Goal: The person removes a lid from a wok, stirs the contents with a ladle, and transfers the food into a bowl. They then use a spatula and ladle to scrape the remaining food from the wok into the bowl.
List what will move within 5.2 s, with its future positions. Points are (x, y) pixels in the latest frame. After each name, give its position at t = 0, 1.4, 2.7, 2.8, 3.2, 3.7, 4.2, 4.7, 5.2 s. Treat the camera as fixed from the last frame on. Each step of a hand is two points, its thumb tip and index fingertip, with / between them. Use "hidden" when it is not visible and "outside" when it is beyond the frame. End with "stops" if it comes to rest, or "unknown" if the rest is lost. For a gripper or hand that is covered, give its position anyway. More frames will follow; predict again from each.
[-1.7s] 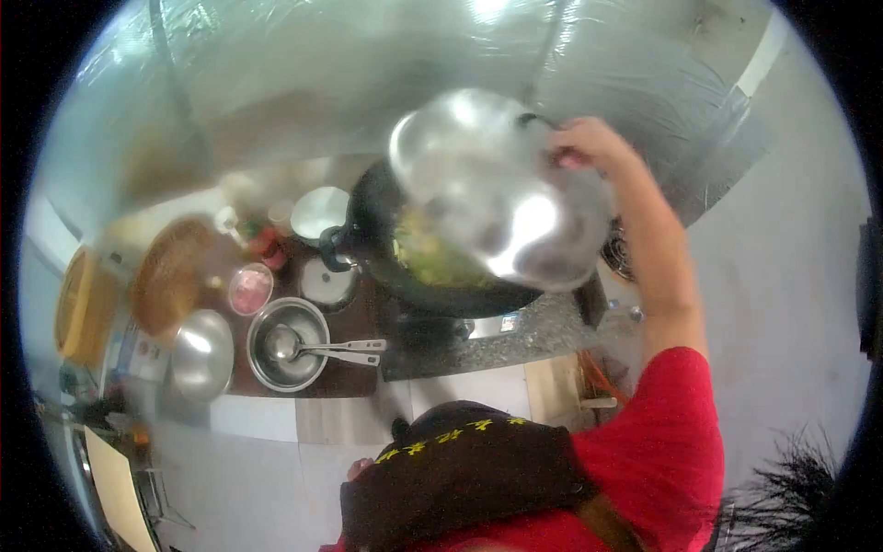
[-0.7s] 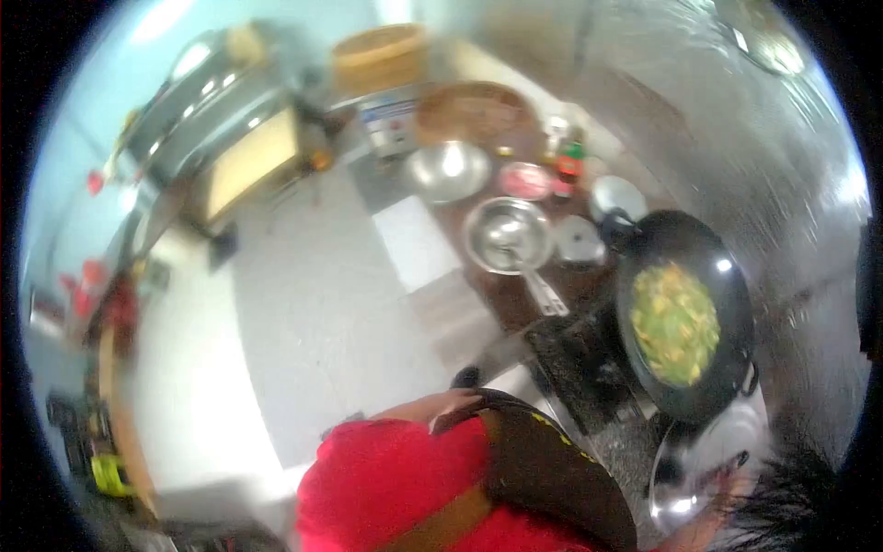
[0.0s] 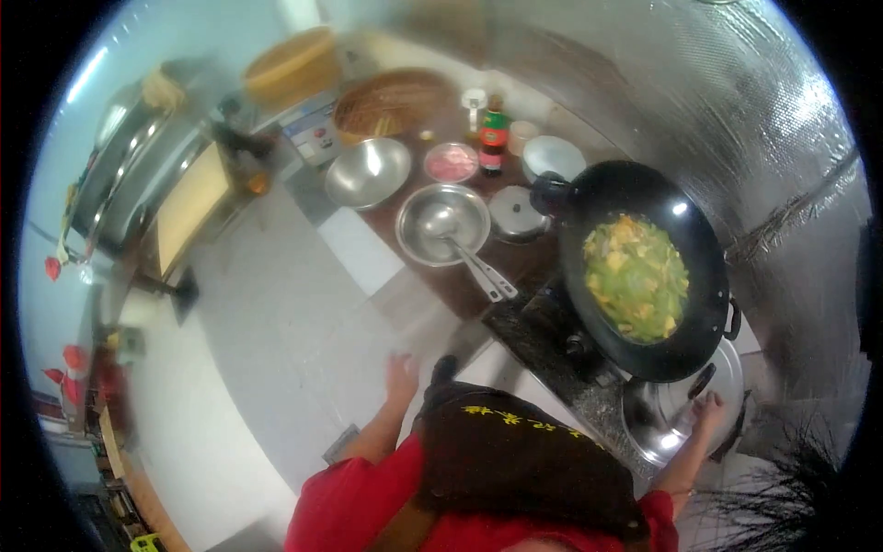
steel wok lid with black handle: (683, 403) (702, 400) stops
long steel ladle: (469, 254) (461, 240) (633, 221) (644, 240) (690, 284) (683, 290) (651, 287) (695, 286) (655, 290)
long steel spatula: (466, 264) (453, 246) (402, 228) (379, 202) (370, 192) stops
deep steel bowl with flat rim: (443, 225) (443, 225) (443, 225) (443, 225) (443, 225) (443, 225) (443, 225) (444, 226) (446, 198)
left hand: (420, 362)/(410, 356) (464, 262)/(479, 276) (390, 264)/(395, 252) (380, 247)/(377, 233) (360, 206)/(366, 211) (347, 237)/(360, 240) (410, 249)/(411, 253) (413, 247)/(414, 253) (405, 224)/(405, 231)
right hand: (715, 393)/(713, 392) (494, 277)/(501, 280) (660, 319)/(655, 316) (671, 330)/(666, 328) (688, 336)/(692, 339) (711, 313)/(708, 314) (720, 325)/(706, 325) (702, 320)/(706, 316) (705, 324)/(694, 323)

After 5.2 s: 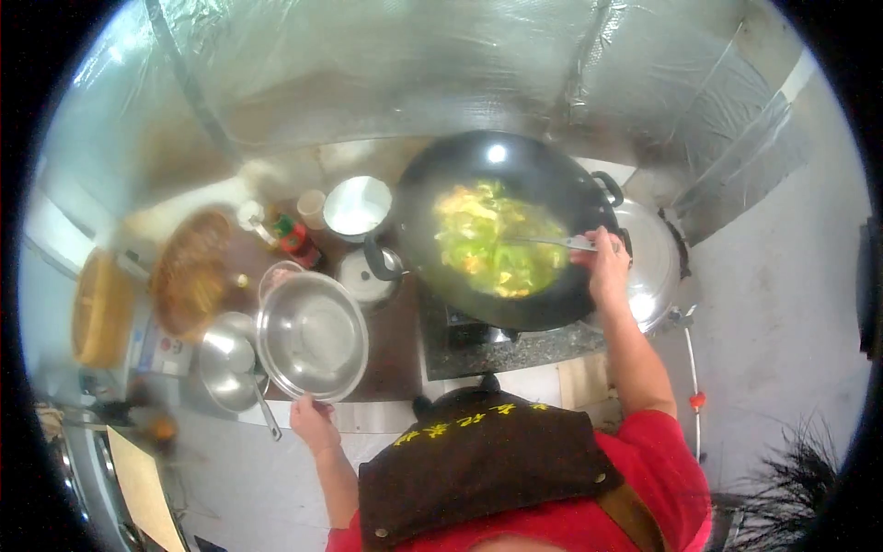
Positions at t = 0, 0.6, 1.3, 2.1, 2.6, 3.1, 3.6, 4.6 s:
long steel ladle: (538, 241) (557, 246) (600, 195) (558, 254) (567, 216) (587, 206) (550, 238) (591, 218)
deep steel bowl with flat rim: (312, 337) (380, 187) (483, 217) (419, 181) (467, 214) (431, 206) (397, 203) (436, 228)
left hand: (307, 392)/(313, 396) (327, 226)/(330, 232) (435, 219)/(437, 225) (377, 197)/(380, 202) (418, 216)/(418, 228) (376, 223)/(381, 226) (345, 226)/(353, 224) (377, 245)/(384, 245)
right hand: (603, 229)/(591, 235) (644, 225)/(630, 232) (643, 257)/(643, 250) (638, 239)/(626, 246) (655, 220)/(641, 223) (619, 236)/(617, 232) (623, 227)/(613, 232) (628, 235)/(624, 229)

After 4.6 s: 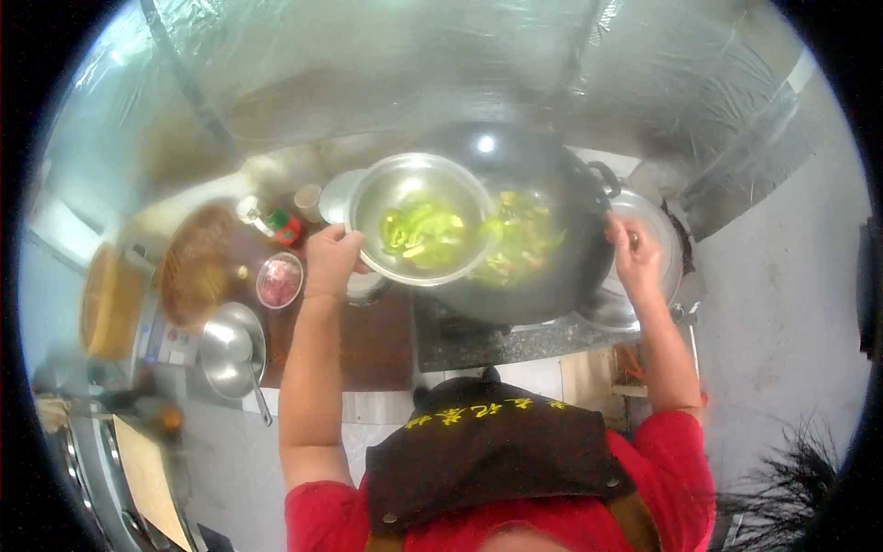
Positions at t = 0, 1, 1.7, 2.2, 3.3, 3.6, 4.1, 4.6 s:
long steel ladle: (577, 207) (577, 197) (560, 242) (532, 205) (552, 216) (564, 181) (558, 182) (534, 244)
deep steel bowl with flat rim: (421, 219) (402, 201) (419, 208) (412, 207) (394, 205) stops
left hand: (357, 236)/(365, 236) (349, 219)/(354, 222) (361, 226)/(368, 229) (353, 226)/(359, 228) (335, 225)/(341, 227) stops
right hand: (616, 226)/(612, 219) (682, 172)/(667, 178) (652, 229)/(639, 233) (648, 229)/(634, 225) (635, 202)/(625, 206) (668, 159)/(656, 166) (613, 210)/(606, 202) (615, 228)/(605, 235)

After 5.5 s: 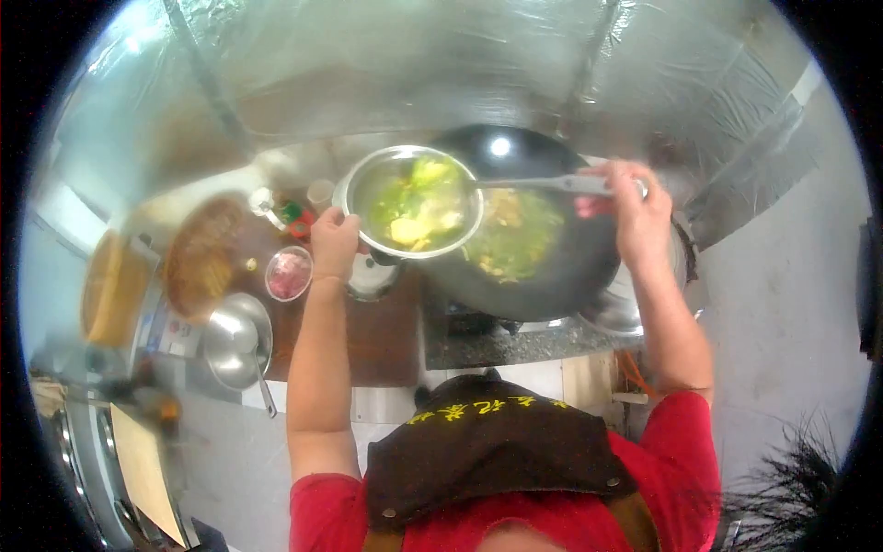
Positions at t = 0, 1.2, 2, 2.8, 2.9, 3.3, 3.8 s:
long steel ladle: (510, 182) (573, 203) (586, 211) (573, 197) (570, 180) (507, 172) (560, 235)
right hand: (617, 169)/(604, 173) (660, 187)/(651, 191) (620, 221)/(619, 219) (669, 181)/(661, 187) (674, 162)/(664, 169) (603, 184)/(589, 181) (623, 224)/(612, 230)

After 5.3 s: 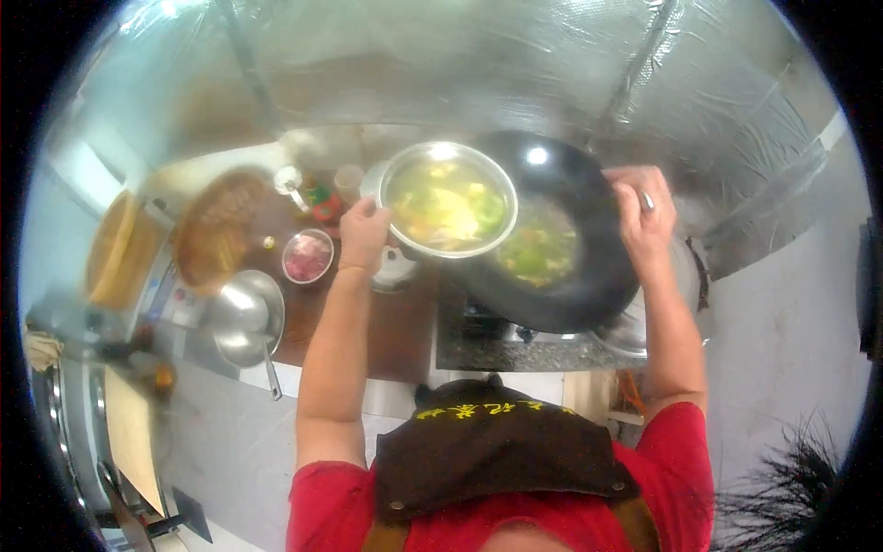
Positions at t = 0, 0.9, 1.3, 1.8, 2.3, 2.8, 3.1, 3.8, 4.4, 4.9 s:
long steel ladle: (545, 186) (590, 274) (562, 307) (512, 389) (477, 384) (502, 260) (609, 216) (563, 248) (568, 258) (566, 262)
deep steel bowl with flat rim: (448, 199) (442, 209) (389, 259) (374, 353) (371, 332) stops
left hand: (389, 210)/(394, 198) (376, 223)/(384, 211) (322, 278)/(329, 264) (330, 381)/(330, 368) (330, 347)/(330, 337) (324, 391)/(327, 389) (336, 403)/(339, 402) (333, 398)/(334, 395) (344, 372)/(338, 360) (343, 371)/(337, 360)
right hand: (615, 182)/(616, 180) (515, 199)/(521, 209) (472, 233)/(480, 249) (435, 332)/(441, 343) (409, 321)/(421, 325) (665, 196)/(614, 220) (656, 220)/(651, 220) (637, 241)/(625, 245) (647, 254)/(636, 256) (661, 251)/(647, 254)

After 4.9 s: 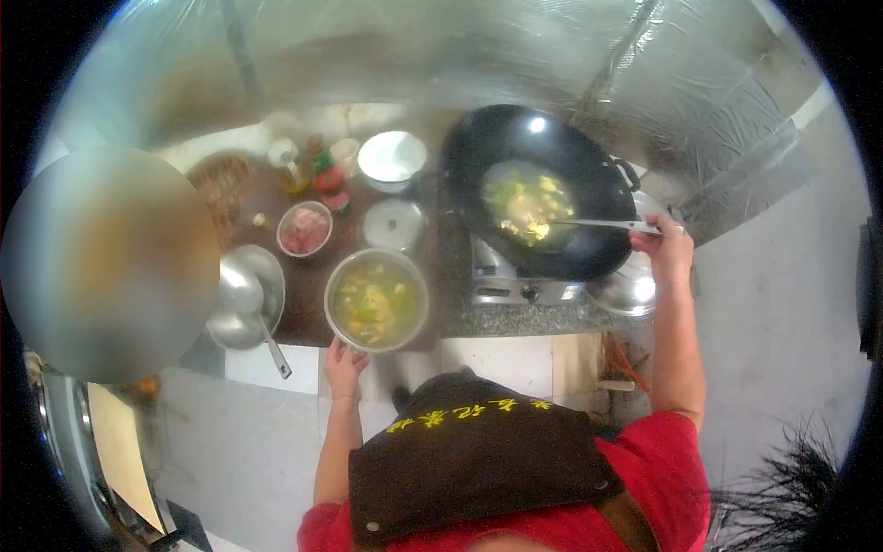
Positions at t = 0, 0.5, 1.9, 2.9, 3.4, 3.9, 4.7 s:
long steel ladle: (577, 222) (523, 228) (470, 243) (568, 228) (575, 214) (458, 251) (543, 200)
long steel spatula: (261, 323) (261, 323) (261, 323) (261, 323) (261, 323) (261, 323) (235, 311)
left hand: (351, 345)/(343, 334) (344, 349)/(337, 339) (327, 378)/(322, 371) (340, 380)/(336, 374) (338, 376)/(336, 370) (258, 370)/(284, 355) (276, 377)/(273, 363)
right hand: (663, 212)/(649, 215) (642, 189)/(626, 198) (571, 281)/(559, 275) (643, 226)/(634, 230) (664, 199)/(655, 203) (574, 206)/(564, 213) (607, 270)/(600, 261)

